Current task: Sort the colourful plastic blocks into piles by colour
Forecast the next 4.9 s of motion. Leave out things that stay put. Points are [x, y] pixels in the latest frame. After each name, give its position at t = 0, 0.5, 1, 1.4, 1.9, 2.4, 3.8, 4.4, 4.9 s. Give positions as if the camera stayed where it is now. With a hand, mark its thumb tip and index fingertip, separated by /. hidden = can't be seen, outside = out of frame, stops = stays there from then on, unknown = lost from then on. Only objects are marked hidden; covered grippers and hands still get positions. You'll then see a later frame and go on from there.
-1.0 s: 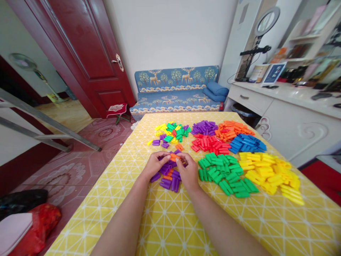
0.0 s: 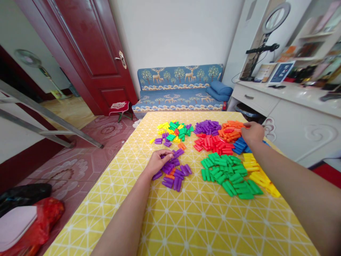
bunch of purple blocks: [186, 170] [186, 170] [186, 170] [185, 169] [184, 161] [179, 161] [175, 157] [199, 129] [201, 127]
right hand: [242, 127]/[241, 125] [227, 131]/[227, 129] [211, 136]/[211, 136] [185, 170]/[179, 161] [183, 163]/[182, 157] [182, 163]/[181, 157] [177, 172]/[174, 157] [198, 133]/[199, 125] [199, 129]/[200, 125]

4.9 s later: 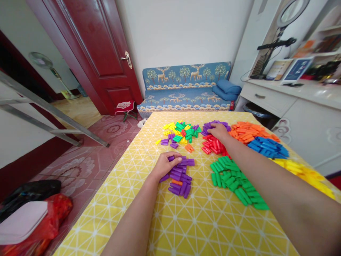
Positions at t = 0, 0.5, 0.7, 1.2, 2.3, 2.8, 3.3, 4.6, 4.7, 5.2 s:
bunch of purple blocks: [182, 161] [182, 162] [182, 161] [182, 161] [182, 162] [181, 163] [180, 163] [217, 131] [222, 127] [228, 127]
left hand: [182, 159]/[183, 157] [182, 159]/[182, 157] [182, 159]/[182, 157] [182, 158]/[182, 157] [183, 165]/[186, 156] [184, 166]/[184, 159] [180, 157]/[180, 160] stops
right hand: [207, 130]/[208, 125] [198, 134]/[194, 126] [193, 135]/[192, 130] [217, 128]/[213, 125] [191, 168]/[185, 159] [189, 167]/[183, 161] [191, 161]/[187, 161] [220, 133]/[222, 131] [227, 127]/[230, 125] [231, 125]/[232, 123]

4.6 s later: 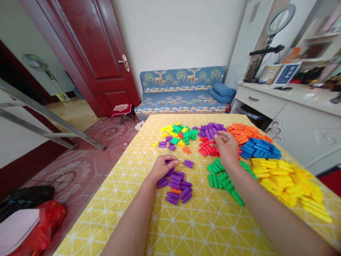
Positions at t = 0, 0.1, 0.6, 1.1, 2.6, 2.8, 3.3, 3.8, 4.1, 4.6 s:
bunch of purple blocks: [212, 133] [217, 129] [223, 129] hidden hidden hidden hidden hidden hidden hidden
orange plastic block: [176, 191] [176, 191] [176, 191] [176, 191] [176, 175] [177, 178] [180, 165] [172, 157] [172, 156] [170, 154]
orange plastic block: [186, 150] [186, 150] [186, 150] [186, 150] [186, 150] [186, 150] [186, 150] [190, 150] [194, 151] [198, 151]
left hand: [179, 162]/[178, 162] [179, 162]/[179, 162] [178, 162]/[179, 161] [178, 162]/[179, 161] [173, 154]/[175, 157] [174, 155]/[176, 158] [182, 169]/[181, 164] [172, 154]/[173, 155] [172, 154]/[173, 153] [169, 152]/[171, 151]
right hand: [215, 135]/[218, 133] [222, 129]/[225, 127] [226, 127]/[227, 125] [223, 129]/[224, 128] [180, 180]/[174, 170] [177, 180]/[172, 171] [183, 165]/[184, 159] [182, 157]/[179, 155] [176, 163]/[172, 160] [197, 154]/[193, 149]

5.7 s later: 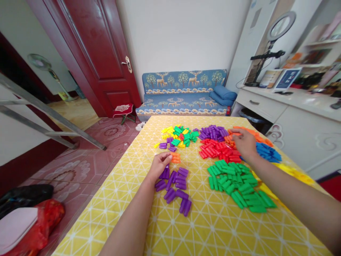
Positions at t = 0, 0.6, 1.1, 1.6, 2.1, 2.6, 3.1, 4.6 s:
orange plastic block: [175, 158] [179, 162] [179, 165] [178, 166] [206, 137] [233, 133] hidden hidden
bunch of purple blocks: hidden hidden hidden hidden [184, 170] [184, 170] [184, 170] [183, 162]
left hand: [174, 156]/[176, 155] [178, 162]/[179, 159] [178, 164]/[179, 163] [177, 163]/[178, 164] [178, 161]/[178, 159] [177, 162]/[179, 160] [177, 162]/[178, 160] [182, 162]/[181, 155]

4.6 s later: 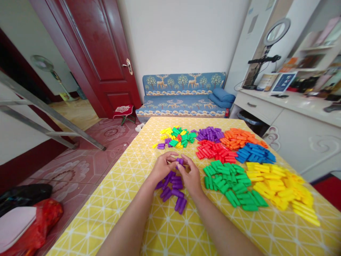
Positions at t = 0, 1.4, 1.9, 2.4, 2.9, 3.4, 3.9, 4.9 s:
bunch of purple blocks: [180, 162] [204, 140] [214, 133] hidden hidden hidden hidden hidden
heap of mixed-colour blocks: [177, 137] [177, 137] [177, 137] [177, 137] [177, 137] [177, 137] [174, 135] [175, 146]
left hand: [178, 162]/[178, 155] [175, 163]/[178, 162] [175, 164]/[178, 162] [175, 163]/[177, 162] [174, 157]/[175, 160] [190, 142]/[192, 140] [197, 141]/[198, 135] [188, 132]/[181, 126]
right hand: [179, 165]/[181, 156] [204, 139]/[205, 137] [215, 131]/[215, 130] unknown

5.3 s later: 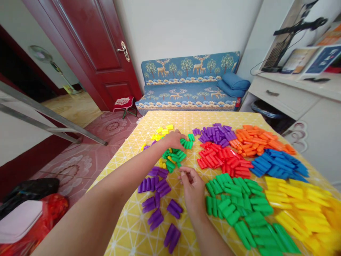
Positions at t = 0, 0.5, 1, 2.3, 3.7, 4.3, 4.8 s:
heap of mixed-colour blocks: [170, 149] [169, 154] [167, 156] [163, 157] [163, 158] [164, 156] [164, 156]
left hand: [184, 151]/[186, 140] [188, 145]/[192, 138] [184, 146]/[181, 147] [144, 141]/[142, 138] [145, 156]/[146, 149] [150, 159]/[150, 150] [152, 160]/[153, 151]
right hand: [183, 172]/[181, 170] [182, 172]/[180, 170] [181, 172]/[179, 170] [180, 173]/[179, 170] [172, 149]/[174, 140] [171, 149]/[176, 147] [173, 152]/[172, 147]

